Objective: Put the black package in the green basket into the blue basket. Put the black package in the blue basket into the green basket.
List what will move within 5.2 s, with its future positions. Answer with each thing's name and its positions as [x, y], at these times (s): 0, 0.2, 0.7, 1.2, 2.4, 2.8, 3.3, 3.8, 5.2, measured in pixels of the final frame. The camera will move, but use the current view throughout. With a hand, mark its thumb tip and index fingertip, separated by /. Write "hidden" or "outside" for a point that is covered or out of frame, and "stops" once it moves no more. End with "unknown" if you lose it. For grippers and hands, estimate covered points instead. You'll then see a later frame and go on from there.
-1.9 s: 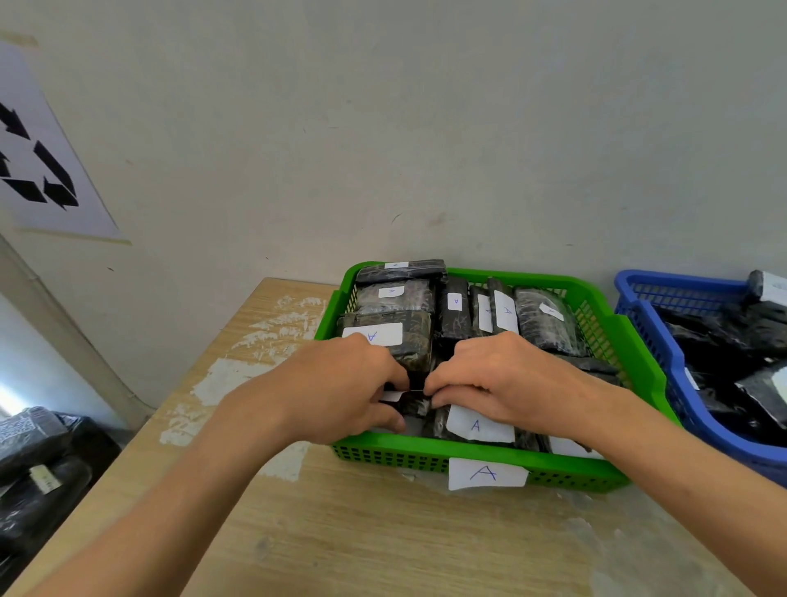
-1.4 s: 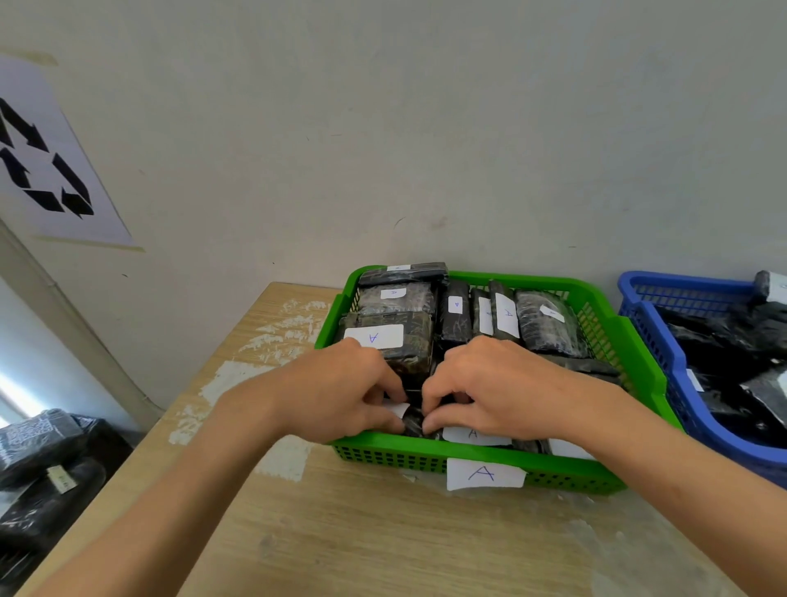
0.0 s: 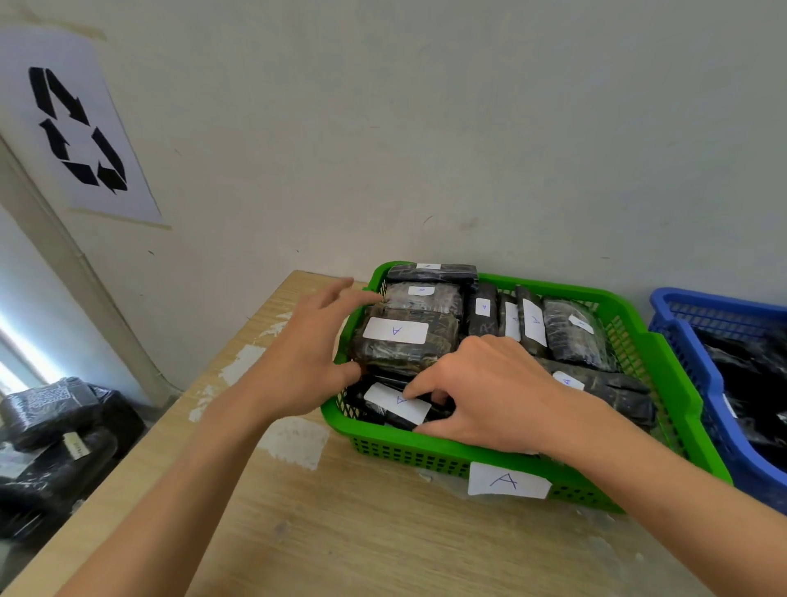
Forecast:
left hand: [360, 364]/[382, 294] [355, 359]/[379, 296] [393, 367]/[383, 299] [398, 358]/[388, 298] [778, 387]/[762, 356] [777, 392]/[753, 357] [764, 344]/[786, 336] outside [779, 317]/[771, 321]
right hand: [402, 425]/[386, 382] [414, 425]/[391, 391] [428, 428]/[408, 401] [458, 421]/[447, 398] outside outside outside outside outside

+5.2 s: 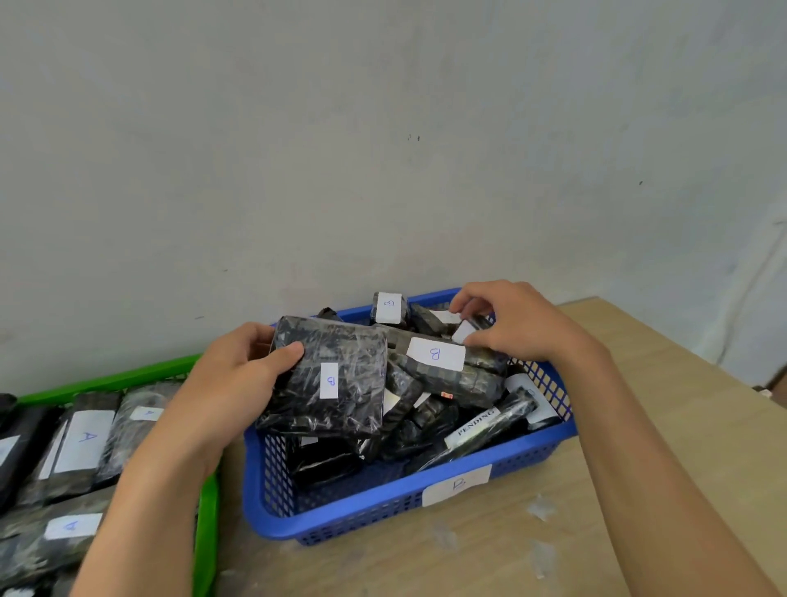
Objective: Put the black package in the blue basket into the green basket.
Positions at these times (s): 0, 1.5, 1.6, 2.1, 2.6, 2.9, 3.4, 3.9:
square shiny black package with small B label: [325, 377] [305, 376] [316, 385] [410, 312] [471, 275] [483, 276] [491, 275] [469, 278]
flat black package with large B label: [325, 315] [335, 308] [358, 320] [435, 263] [341, 366] [318, 439] stops
small dark wrapped package with A label: hidden hidden hidden hidden [435, 355] [435, 355] [437, 333] [380, 316]
black block package with QR code: [473, 330] [500, 393] stops
left hand: [299, 338]/[300, 343] [277, 331]/[287, 335] [288, 336]/[295, 341] [387, 268]/[391, 287] [301, 341]/[327, 330] [419, 319]/[423, 319] [434, 348]/[427, 314] [322, 310]/[356, 310]
right hand: [464, 346]/[453, 316] [430, 365]/[411, 355] [422, 359]/[405, 353] [440, 327]/[436, 277] [486, 292]/[502, 267] [493, 297]/[515, 271] [498, 293]/[519, 273] [482, 298]/[501, 272]

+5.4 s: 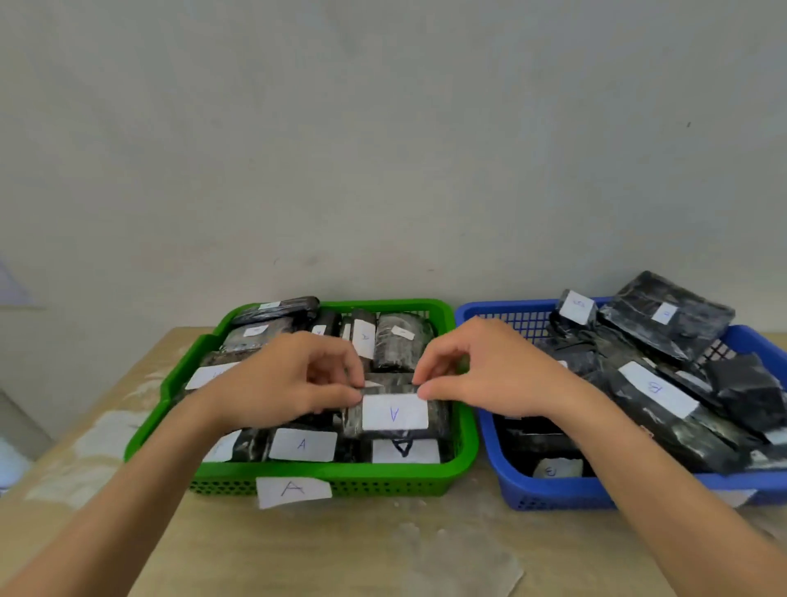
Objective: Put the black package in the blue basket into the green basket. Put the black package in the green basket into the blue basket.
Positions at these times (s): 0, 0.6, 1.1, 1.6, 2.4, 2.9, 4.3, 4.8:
square shiny black package with small B label: [667, 315] [676, 317] [680, 322] [678, 337] [682, 335] [712, 340] [691, 336] [691, 336]
small dark wrapped package with A label: [395, 414] [402, 437] [402, 437] [402, 437] hidden hidden hidden hidden
black roll package labelled EXCLUDED: hidden hidden hidden hidden [652, 366] [658, 337] [637, 310] [624, 292]
left hand: [363, 396]/[360, 389] [430, 384]/[415, 382] [632, 302]/[629, 296] [642, 351]/[576, 341] [640, 347]/[615, 319] [640, 320]/[632, 287] [611, 343]/[614, 319] [608, 293]/[619, 267]
right hand: [418, 394]/[416, 389] [658, 272]/[655, 265] [680, 333]/[705, 289] [677, 363]/[660, 327] [695, 362]/[675, 328] [715, 362]/[677, 319] [688, 443]/[649, 400] [743, 361]/[720, 344]

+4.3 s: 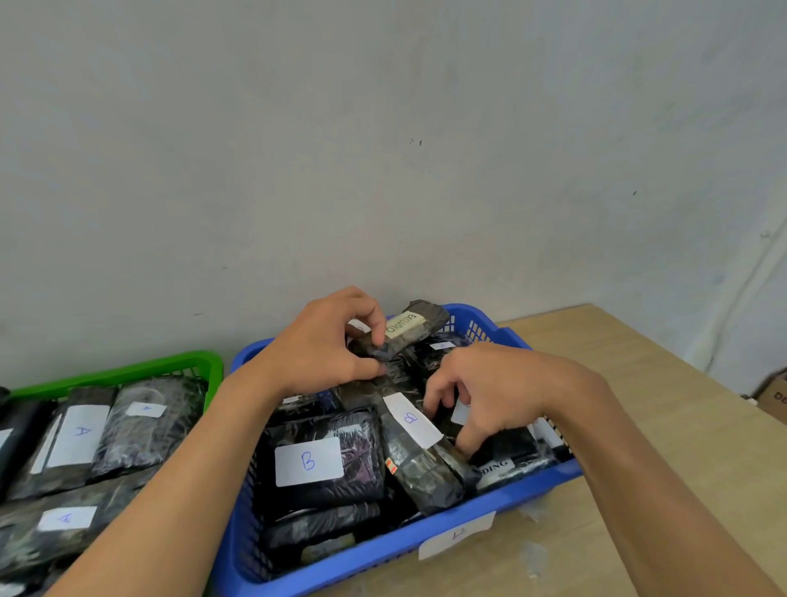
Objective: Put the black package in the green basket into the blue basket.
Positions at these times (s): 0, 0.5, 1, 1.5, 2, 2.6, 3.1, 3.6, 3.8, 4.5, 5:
square shiny black package with small B label: [440, 351] [440, 351] [447, 354] [462, 356] [444, 362] hidden hidden hidden hidden hidden hidden
black roll package labelled EXCLUDED: [400, 330] [388, 312] [401, 299] [400, 295] [400, 314] [415, 330] [400, 323] stops
small flat black package with text label and B label: [465, 410] [479, 382] [499, 359] [493, 294] [467, 342] stops
black block package with QR code: [497, 399] [497, 399] [497, 399] [497, 399] [497, 399] [484, 362] [442, 338] [430, 328] [431, 330] [430, 328] [446, 359]
long thin black package labelled PENDING: [507, 469] [507, 469] [507, 469] [507, 469] [507, 469] [507, 469] [507, 469] [507, 469] [521, 459] [551, 369] [570, 311]
left hand: [382, 368]/[377, 345] [367, 318]/[377, 288] [436, 385]/[446, 335] [452, 373]/[443, 327] [403, 320]/[402, 315] [454, 330]/[453, 312] [449, 371]/[448, 319] [440, 362]/[435, 310] [440, 364]/[439, 314] [442, 361]/[437, 313] [444, 388]/[454, 350]
right hand: [456, 457]/[425, 419] [481, 366]/[460, 355] [515, 320]/[496, 321] [513, 281]/[516, 265] [484, 344]/[481, 340] [499, 370]/[496, 339] [502, 429]/[517, 379] [502, 408]/[514, 376] [509, 444]/[499, 417] [562, 301]/[568, 333] [585, 314]/[595, 312]

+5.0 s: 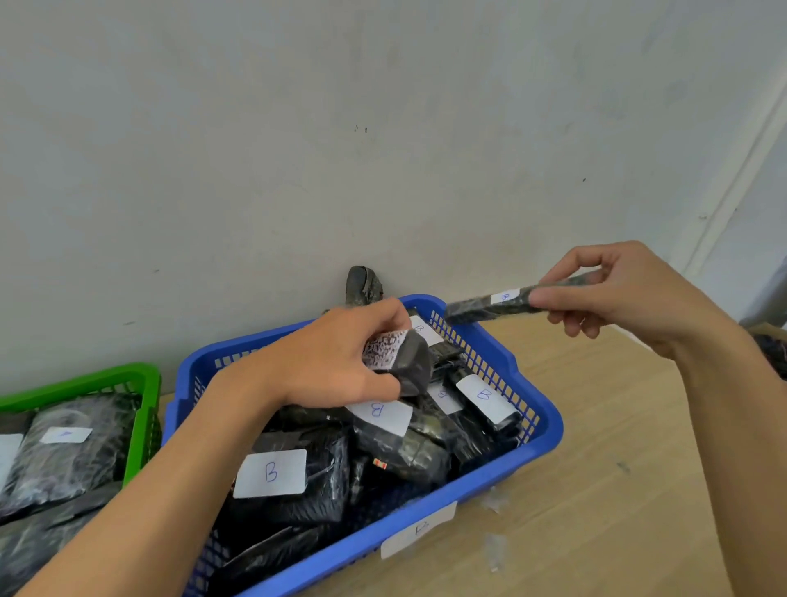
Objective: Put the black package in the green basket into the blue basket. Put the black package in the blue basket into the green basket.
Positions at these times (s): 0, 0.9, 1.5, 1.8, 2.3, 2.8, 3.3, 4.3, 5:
flat black package with large B label: [283, 474] [283, 474] [283, 474] [283, 474] [304, 448] [419, 315] [384, 336] stops
black block package with QR code: [396, 357] [287, 322] [266, 319] [271, 316] [257, 302] [254, 324] hidden hidden hidden
long thin black package labelled PENDING: [516, 300] [459, 403] [416, 474] [407, 484] [407, 484] [407, 484] [407, 484] [381, 489] [329, 528]
black package with torn cream B label: [271, 556] [271, 556] [271, 556] [271, 556] [271, 556] [271, 556] [271, 556] [267, 402] [287, 399]
long dark package with B label and orange sticker: [381, 433] [293, 386] [267, 384] [273, 381] [268, 373] [260, 402] [254, 385] stops
left hand: [395, 387]/[404, 346] [335, 383]/[316, 310] [320, 368]/[297, 310] [325, 366]/[298, 308] [320, 332]/[277, 305] [306, 336]/[237, 319] [309, 356]/[288, 300] [265, 387]/[291, 358] [288, 376]/[297, 356]
right hand: [532, 302]/[543, 299] [488, 399]/[474, 371] [442, 469]/[435, 441] [391, 452]/[407, 450] [349, 439]/[370, 406] [431, 323]/[459, 295] [409, 465]/[398, 440] [398, 475]/[390, 462] [353, 504]/[345, 501]

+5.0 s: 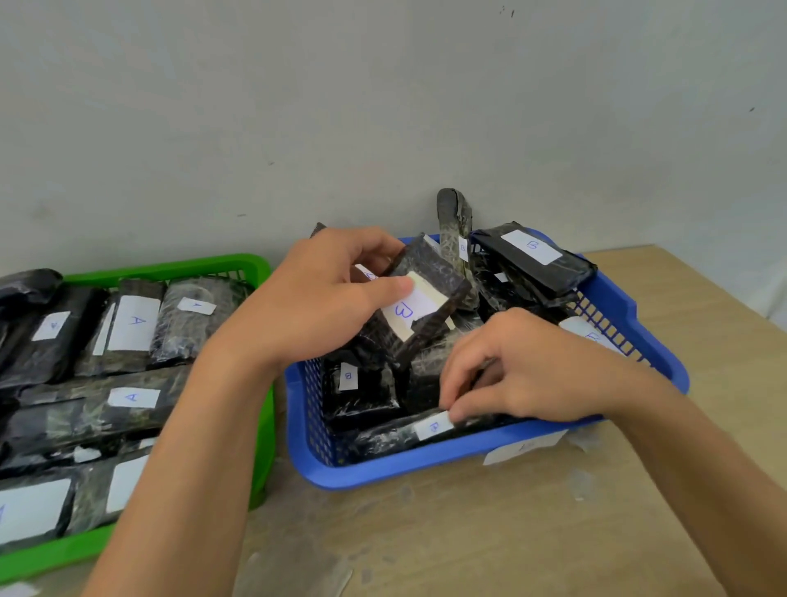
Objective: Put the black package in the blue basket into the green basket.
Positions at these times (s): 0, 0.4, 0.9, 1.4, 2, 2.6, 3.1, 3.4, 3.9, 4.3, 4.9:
black roll package labelled EXCLUDED: [456, 240] [456, 240] [456, 240] [456, 240] [456, 240] [456, 240] [456, 240] [456, 240] [459, 221] [528, 188] [649, 178]
long thin black package labelled PENDING: [430, 428] [442, 426] [456, 426] [474, 418] stops
black package with torn cream B label: [412, 302] [416, 307] [426, 317] [452, 342] [513, 383] [503, 388] [517, 342] [491, 335] [494, 332] [500, 324] [475, 276]
left hand: [412, 280]/[418, 262] [416, 285]/[423, 270] [426, 295]/[431, 280] [454, 327]/[451, 292] [478, 408]/[468, 356] [435, 394]/[480, 349] [439, 377]/[461, 311] [475, 371]/[470, 291] [483, 361]/[465, 287] [488, 353]/[468, 290] [462, 307]/[442, 250]
right hand: [453, 413]/[447, 408] [493, 381]/[471, 375] [479, 400]/[458, 416] [479, 328]/[467, 268] [529, 363]/[527, 346] [513, 380]/[491, 355] [540, 323]/[527, 302] [507, 319]/[504, 302] [424, 276]/[459, 245] [569, 228]/[555, 201] [670, 222]/[665, 204]

